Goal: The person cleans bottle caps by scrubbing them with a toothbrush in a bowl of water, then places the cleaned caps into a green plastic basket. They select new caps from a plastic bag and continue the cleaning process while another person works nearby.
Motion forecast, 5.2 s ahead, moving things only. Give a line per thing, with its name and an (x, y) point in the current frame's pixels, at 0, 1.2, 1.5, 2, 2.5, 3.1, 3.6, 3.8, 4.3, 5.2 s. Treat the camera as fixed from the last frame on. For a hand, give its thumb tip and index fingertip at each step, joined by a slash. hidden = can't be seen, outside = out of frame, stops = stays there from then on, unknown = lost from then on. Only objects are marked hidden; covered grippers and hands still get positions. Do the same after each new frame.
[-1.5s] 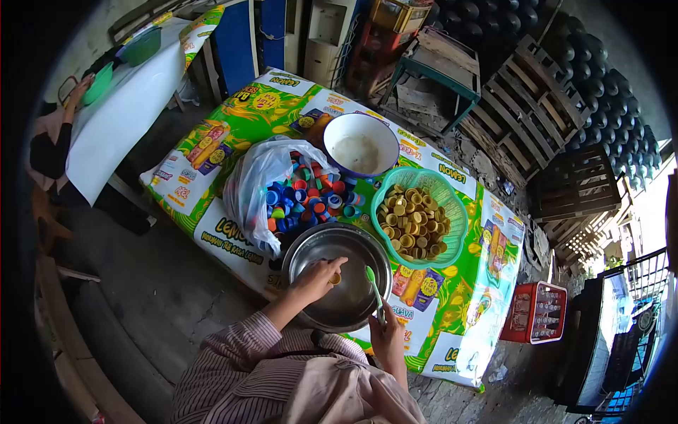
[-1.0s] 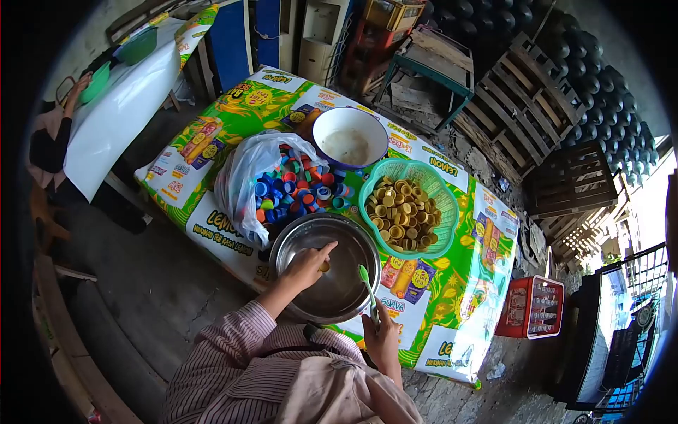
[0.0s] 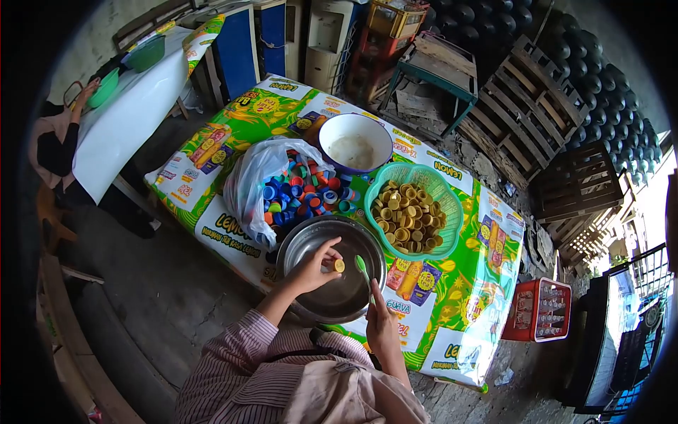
green and white toothbrush: (368, 280) (362, 274) (365, 271) (356, 282) (348, 283) (340, 284) (348, 281) (348, 282) (369, 280) (370, 283)
left hand: (339, 276)/(342, 241) (329, 263)/(337, 260) (332, 261)/(344, 260) (328, 265)/(339, 262) (326, 261)/(334, 253) (320, 256)/(330, 256) (333, 248)/(341, 258) (334, 247)/(343, 259) (332, 264)/(335, 254) (329, 262)/(338, 243)
right hand: (370, 308)/(376, 282) (364, 301)/(367, 276) (367, 301)/(371, 275) (363, 309)/(363, 284) (356, 308)/(356, 283) (351, 309)/(345, 286) (356, 308)/(353, 284) (352, 309)/(355, 284) (372, 310)/(376, 284) (374, 314)/(378, 287)

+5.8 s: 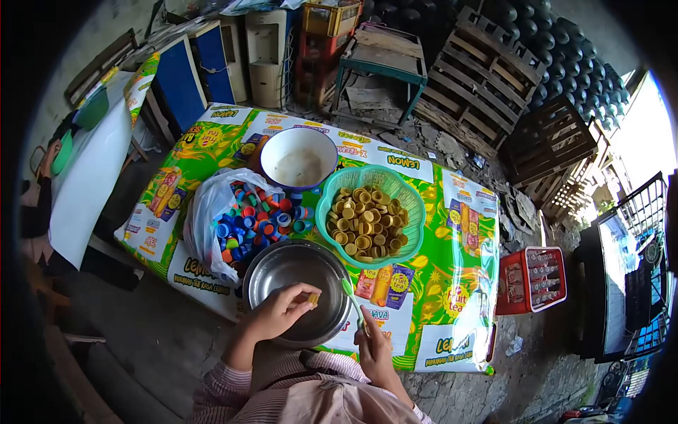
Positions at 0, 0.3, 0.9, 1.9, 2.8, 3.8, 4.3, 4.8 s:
green and white toothbrush: (356, 303) (400, 299) (317, 209) (222, 183) (221, 196) (215, 194) (251, 183) (218, 191)
gold bottle cap: hidden hidden hidden hidden hidden hidden (249, 215) (258, 229)
left hand: (312, 302)/(319, 292) (364, 232)/(359, 213) (232, 240)/(221, 217) (179, 251)/(177, 218) (198, 241)/(189, 204) (196, 238)/(191, 196) (202, 233)/(192, 194) (212, 214)/(198, 187)
right hand: (360, 333)/(364, 308) (397, 327)/(403, 304) (297, 244)/(310, 243) (227, 208)/(232, 188) (227, 219)/(230, 203) (216, 222)/(218, 205) (241, 216)/(249, 202) (230, 199)/(233, 193)

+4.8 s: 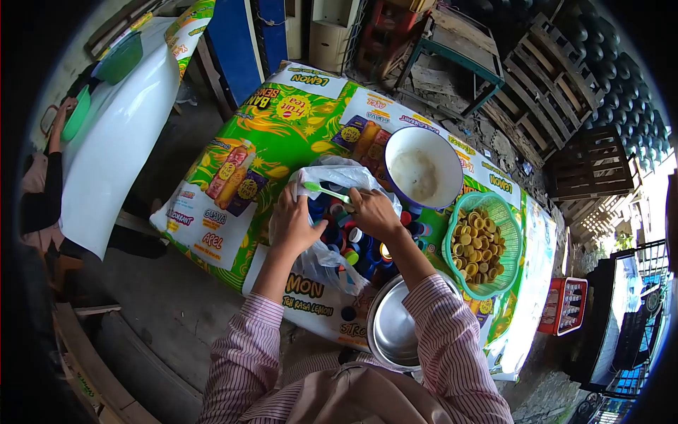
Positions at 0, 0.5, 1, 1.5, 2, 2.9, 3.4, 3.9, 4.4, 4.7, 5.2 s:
green and white toothbrush: (332, 193) (351, 176) (383, 208) (307, 200) (325, 197) (376, 192) (409, 222) (402, 215) (407, 220) (401, 211) (347, 198)
gold bottle cap: (386, 251) (386, 251) (391, 246) (390, 248) (390, 248) (390, 248) (390, 248) (389, 249) (388, 247) (391, 245) (406, 338)
gold bottle cap: hidden hidden hidden hidden hidden (372, 235) (421, 329) stops
left hand: (322, 221)/(304, 182) (324, 222)/(298, 183) (310, 214)/(291, 178) (309, 221)/(293, 196) (309, 220)/(293, 193) (323, 234)/(294, 185) (318, 238)/(304, 188) (315, 239)/(300, 195) (318, 236)/(303, 184) (318, 236)/(305, 183) (322, 221)/(301, 178)
right hand: (350, 207)/(354, 199) (354, 202)/(363, 189) (384, 245)/(392, 229) (325, 230)/(327, 210) (332, 237)/(337, 210) (350, 237)/(363, 225) (396, 263)/(414, 245) (394, 249)/(404, 237) (389, 264)/(411, 244) (384, 252)/(405, 234) (346, 229)/(350, 223)

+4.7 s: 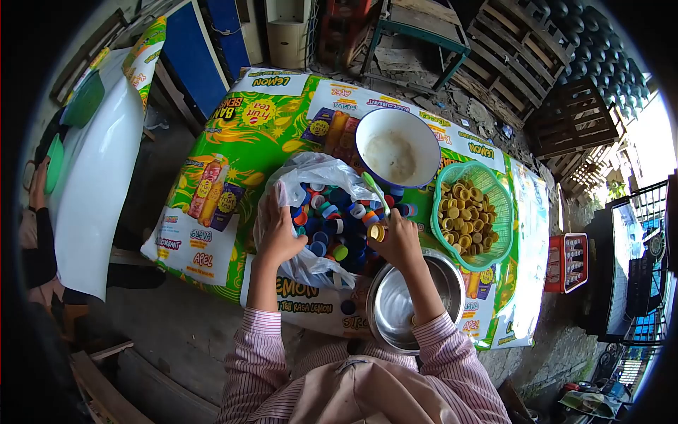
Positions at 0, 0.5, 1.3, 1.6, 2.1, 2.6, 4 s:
green and white toothbrush: (381, 196) (323, 193) (401, 214) (418, 264) (299, 182) (327, 166) (340, 200)
gold bottle cap: (376, 232) (407, 325) stops
gold bottle cap: hidden hidden (373, 252) (405, 296) (420, 273) stops
left hand: (303, 235)/(279, 186) (304, 220)/(274, 182) (301, 224)/(276, 187) (301, 209)/(273, 181) (293, 223)/(266, 185) (299, 228)/(266, 184) (282, 232)/(267, 186)
right hand: (371, 240)/(389, 218) (327, 225)/(331, 217) (383, 258)/(398, 249) (414, 298)/(425, 286) (308, 216)/(314, 197) (321, 208)/(333, 191) (335, 237)/(331, 225)

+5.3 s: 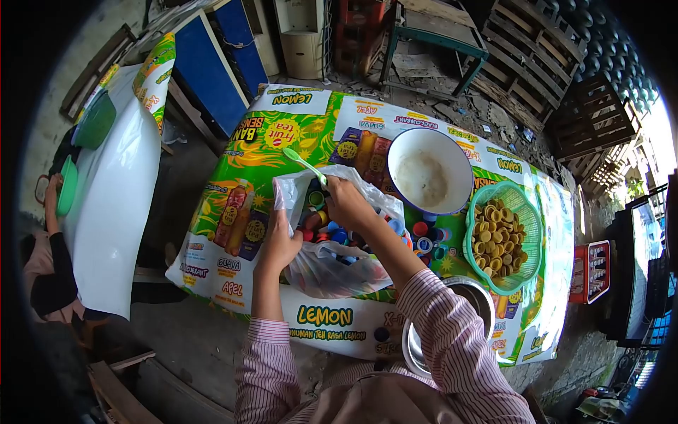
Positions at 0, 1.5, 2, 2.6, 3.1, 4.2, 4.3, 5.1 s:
green and white toothbrush: (312, 169) (336, 185) (302, 218) (305, 196) (314, 225) (311, 292) (322, 285) (387, 252)
plastic bag of colorful bottle caps: (335, 231) (357, 240) (345, 245) (344, 239) (354, 244) (368, 247) (369, 247) (361, 262)
left hand: (297, 232)/(275, 189) (300, 252)/(268, 218) (284, 260)/(288, 250) (291, 223)/(296, 216) (300, 259)/(277, 229) (311, 241)/(332, 235) (307, 244)/(327, 234) (308, 261)/(287, 247)
right hand: (330, 198)/(326, 183) (357, 222)/(359, 198) (337, 245)/(326, 218) (334, 227)/(324, 209) (332, 270)/(337, 242) (333, 314)/(338, 304) (340, 310)/(346, 301) (383, 290)/(389, 282)

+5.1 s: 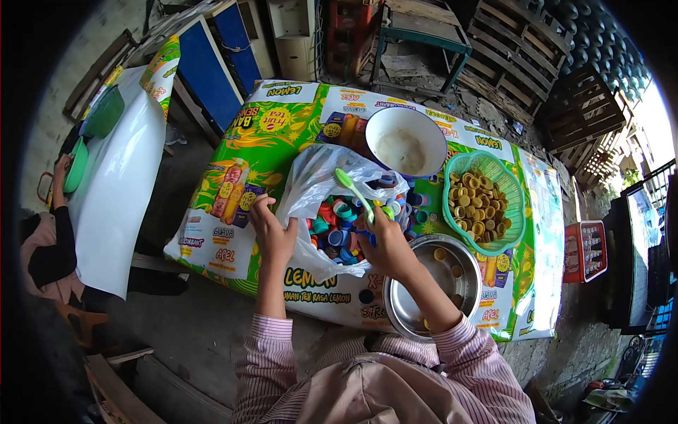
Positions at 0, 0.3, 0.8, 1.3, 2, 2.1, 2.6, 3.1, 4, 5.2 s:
green and white toothbrush: (360, 197) (317, 186) (302, 183) (323, 175) (482, 246) (478, 257) (492, 273) (476, 277) (461, 276) (396, 194)
gold bottle cap: hidden hidden hidden hidden (431, 277) (442, 290) (426, 325) stops
gold bottle cap: hidden hidden hidden hidden (451, 278) (438, 297) (438, 297) (438, 297) (438, 297) hidden
left hand: (293, 215)/(274, 200) (308, 224)/(304, 206) (303, 220)/(296, 199) (308, 218)/(300, 208) (398, 284)/(409, 244) (411, 295)/(428, 254) (301, 215)/(302, 205) (312, 207)/(312, 189) (312, 221)/(308, 202) (342, 208)/(366, 189)
right hand: (359, 233)/(364, 225) (321, 215)/(326, 207) (310, 208)/(320, 193) (322, 202)/(334, 192) (453, 274)/(466, 267) (450, 281)/(461, 275) (466, 292)/(475, 285) (452, 295)/(463, 293) (439, 297)/(449, 288) (370, 232)/(380, 211)

